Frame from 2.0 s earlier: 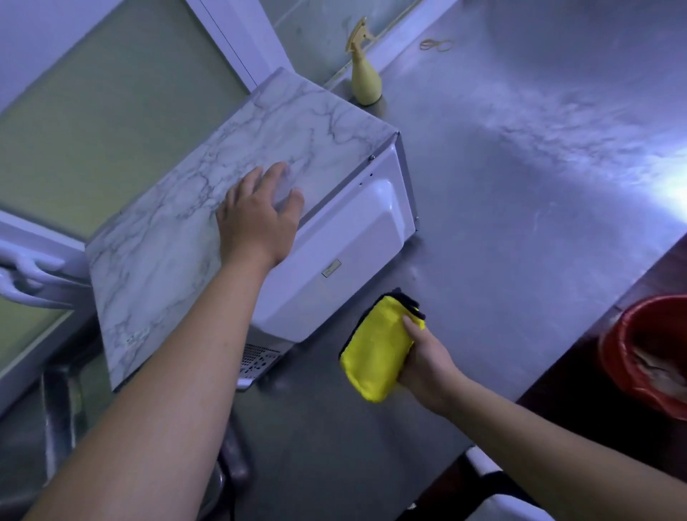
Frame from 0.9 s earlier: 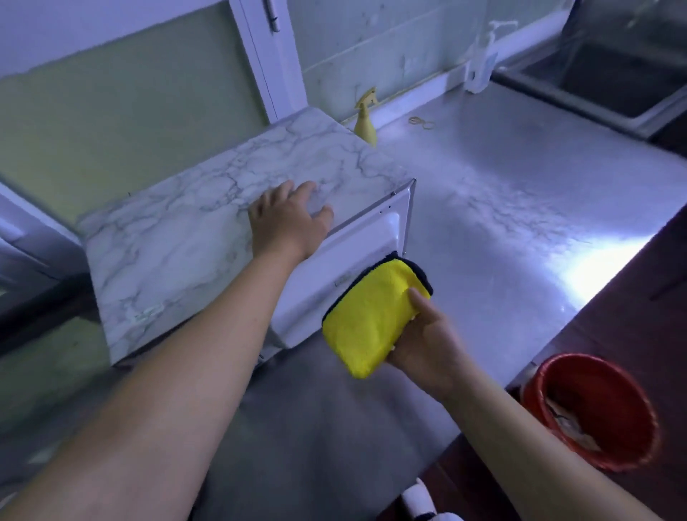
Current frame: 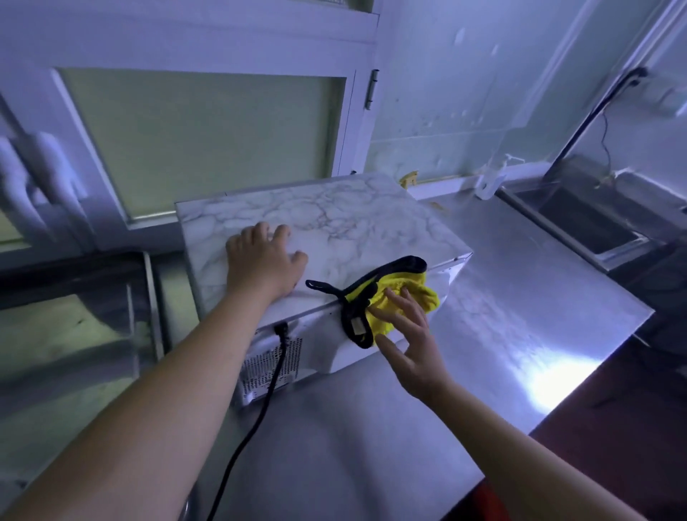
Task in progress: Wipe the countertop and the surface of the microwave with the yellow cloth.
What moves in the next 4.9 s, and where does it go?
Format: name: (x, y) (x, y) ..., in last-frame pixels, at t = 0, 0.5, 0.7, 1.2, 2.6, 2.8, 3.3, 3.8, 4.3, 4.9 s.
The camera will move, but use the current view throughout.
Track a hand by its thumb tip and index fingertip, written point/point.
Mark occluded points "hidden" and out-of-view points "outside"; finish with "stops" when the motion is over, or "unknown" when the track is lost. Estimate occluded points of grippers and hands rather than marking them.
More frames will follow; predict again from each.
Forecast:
yellow cloth with black trim: (389, 299) (382, 312) (389, 311) (382, 297) (325, 378) (316, 402) (386, 322) (339, 355) (277, 401) (331, 453)
right hand: (378, 334)/(369, 309) (400, 310)/(408, 283) (397, 306)/(444, 274) (369, 290)/(399, 266) (339, 359)/(335, 365) (328, 383)/(310, 374) (406, 302)/(423, 298) (311, 357)/(331, 341) (292, 380)/(293, 377) (348, 437)/(319, 424)

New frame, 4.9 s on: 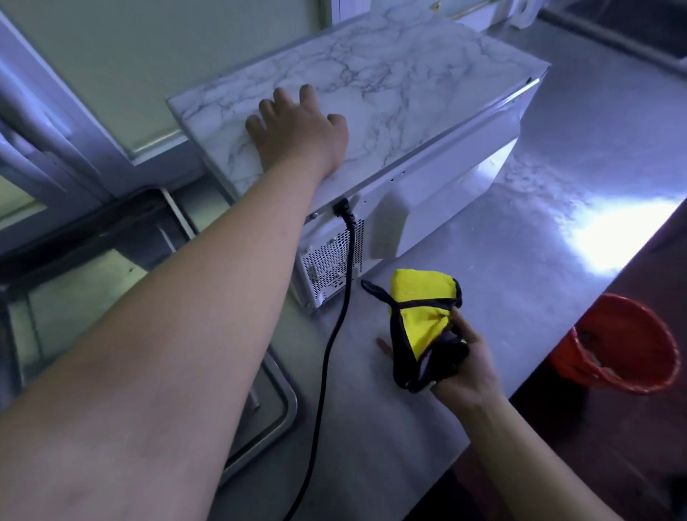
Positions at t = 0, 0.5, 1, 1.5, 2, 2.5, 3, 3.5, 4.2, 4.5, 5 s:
yellow cloth with black trim: (424, 325) (433, 349) (421, 311) (366, 236) (366, 290) (373, 258) (355, 298) (393, 400) (364, 235) (344, 283) (335, 339)
left hand: (325, 114)/(303, 103) (325, 115)/(302, 103) (326, 117)/(307, 108) (323, 116)/(306, 106) (323, 115)/(306, 105) (325, 118)/(310, 105) (326, 117)/(309, 103) (323, 148)/(314, 120) (313, 178)/(300, 145) stops
right hand: (441, 307)/(403, 304) (454, 310)/(418, 300) (418, 300)/(421, 280) (369, 261)/(359, 240) (390, 319)/(364, 286) (386, 295)/(385, 258) (360, 323)/(355, 288) (397, 400)/(376, 370) (360, 271)/(363, 228) (345, 317)/(344, 270) (342, 327)/(326, 314)

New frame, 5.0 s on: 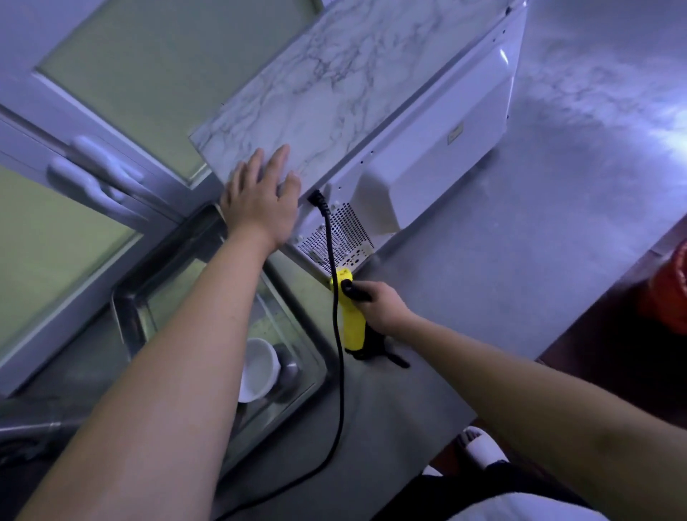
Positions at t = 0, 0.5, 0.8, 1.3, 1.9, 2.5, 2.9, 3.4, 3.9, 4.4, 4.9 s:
yellow cloth with black trim: (353, 312) (344, 237) (340, 289) (370, 273) (323, 268) (363, 290) (356, 267) (409, 362) (560, 419) (643, 267) outside
left hand: (290, 174)/(284, 147) (289, 175)/(283, 148) (289, 175)/(282, 148) (292, 175)/(283, 147) (291, 176)/(284, 148) (292, 176)/(283, 149) (292, 176)/(283, 147) (293, 175)/(286, 149) (322, 200)/(324, 177) (543, 290)/(552, 277) (546, 250)/(552, 243)
right hand: (358, 300)/(344, 290) (344, 260)/(338, 217) (355, 312)/(323, 295) (382, 271)/(372, 241) (335, 288)/(302, 269) (379, 304)/(356, 289) (357, 270)/(370, 245) (422, 350)/(413, 327) (590, 391)/(559, 372) (648, 257)/(627, 244) outside

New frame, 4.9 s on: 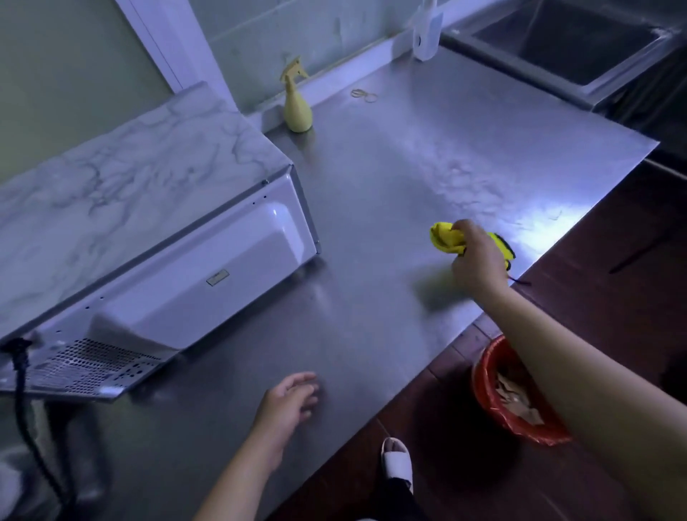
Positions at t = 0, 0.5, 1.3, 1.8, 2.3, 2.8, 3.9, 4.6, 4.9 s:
yellow cloth with black trim: (464, 243) (451, 271) stops
microwave with marble-patterned top: (145, 242) (145, 242) (145, 242) (175, 241) (177, 241) (216, 276) (182, 367) (145, 236) (146, 222)
left hand: (310, 387)/(316, 380) (272, 385)/(278, 375) (105, 312)/(110, 326) (95, 274)/(101, 321) (100, 273)/(76, 330) (72, 326)/(70, 317) outside (25, 342)/(18, 312) (36, 324)/(28, 295)
right hand: (466, 261)/(454, 232) (391, 315)/(396, 304) (201, 191)/(191, 188) (143, 116)/(166, 114) (167, 117)/(190, 110) (264, 173)/(289, 158) (294, 377)/(298, 322) (215, 220)/(219, 196) (214, 210)/(217, 190)

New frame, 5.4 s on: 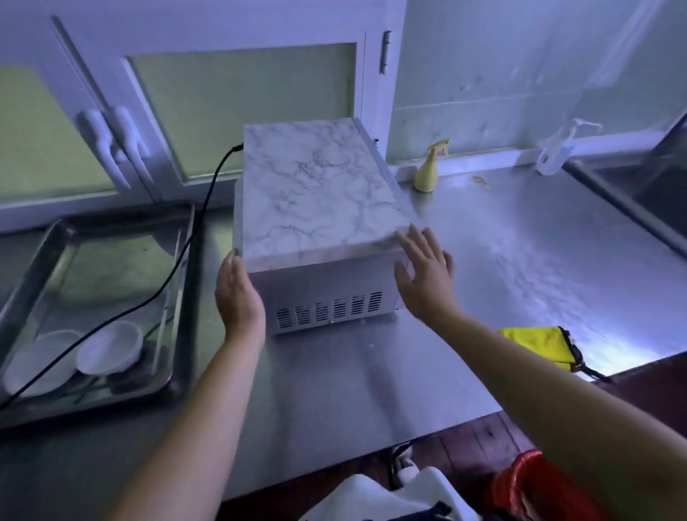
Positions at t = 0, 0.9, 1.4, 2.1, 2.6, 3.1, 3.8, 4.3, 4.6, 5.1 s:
yellow cloth with black trim: (542, 348) (538, 349) (547, 344) (557, 345) (517, 330) (380, 351) (333, 387) (390, 374) (435, 324) (412, 239)
left hand: (240, 259)/(248, 252) (418, 379)/(429, 373) (519, 358)/(520, 340) (532, 347)/(512, 329) (507, 339)/(493, 325) (391, 359)/(376, 321) (332, 359)/(345, 325) (319, 259)/(329, 254) (321, 200)/(326, 199) (320, 209)/(325, 189)
right hand: (399, 266)/(395, 243) (545, 364)/(562, 342) (570, 365)/(560, 356) (577, 348)/(579, 332) (537, 340)/(534, 329) (366, 398)/(367, 318) (339, 393)/(337, 337) (418, 344)/(394, 339) (458, 296)/(443, 293) (391, 228)/(426, 224)

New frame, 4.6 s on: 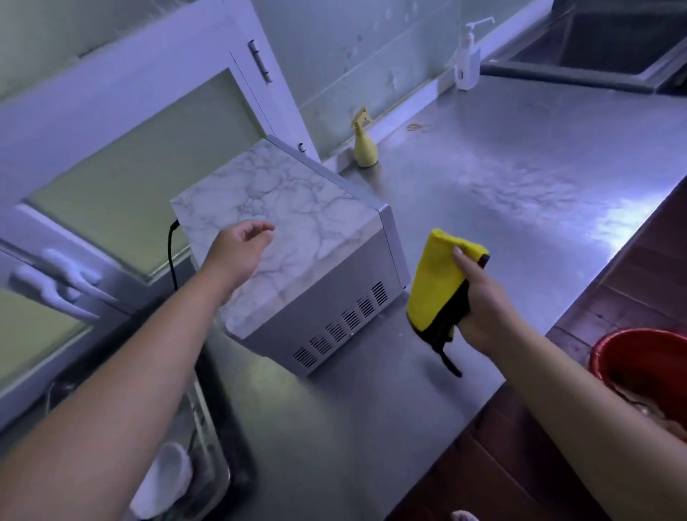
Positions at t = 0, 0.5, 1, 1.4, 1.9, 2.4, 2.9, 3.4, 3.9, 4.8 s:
yellow cloth with black trim: (442, 288) (378, 220) (400, 279) (400, 301) (364, 223) (394, 290) (398, 247) (376, 291) (401, 310) (374, 305)
left hand: (271, 232)/(276, 228) (278, 239)/(273, 218) (300, 232)/(281, 214) (297, 232)/(282, 217) (297, 232)/(285, 218) (297, 233)/(288, 220) (295, 233)/(286, 217) (293, 234)/(286, 216) (291, 237)/(287, 219) (276, 253)/(282, 229)
right hand: (449, 250)/(434, 254) (351, 221)/(382, 198) (389, 264)/(386, 266) (416, 271)/(397, 280) (344, 222)/(372, 204) (379, 280)/(374, 279) (384, 252)/(402, 231) (355, 283)/(377, 287) (416, 287)/(395, 284) (365, 288)/(356, 294)

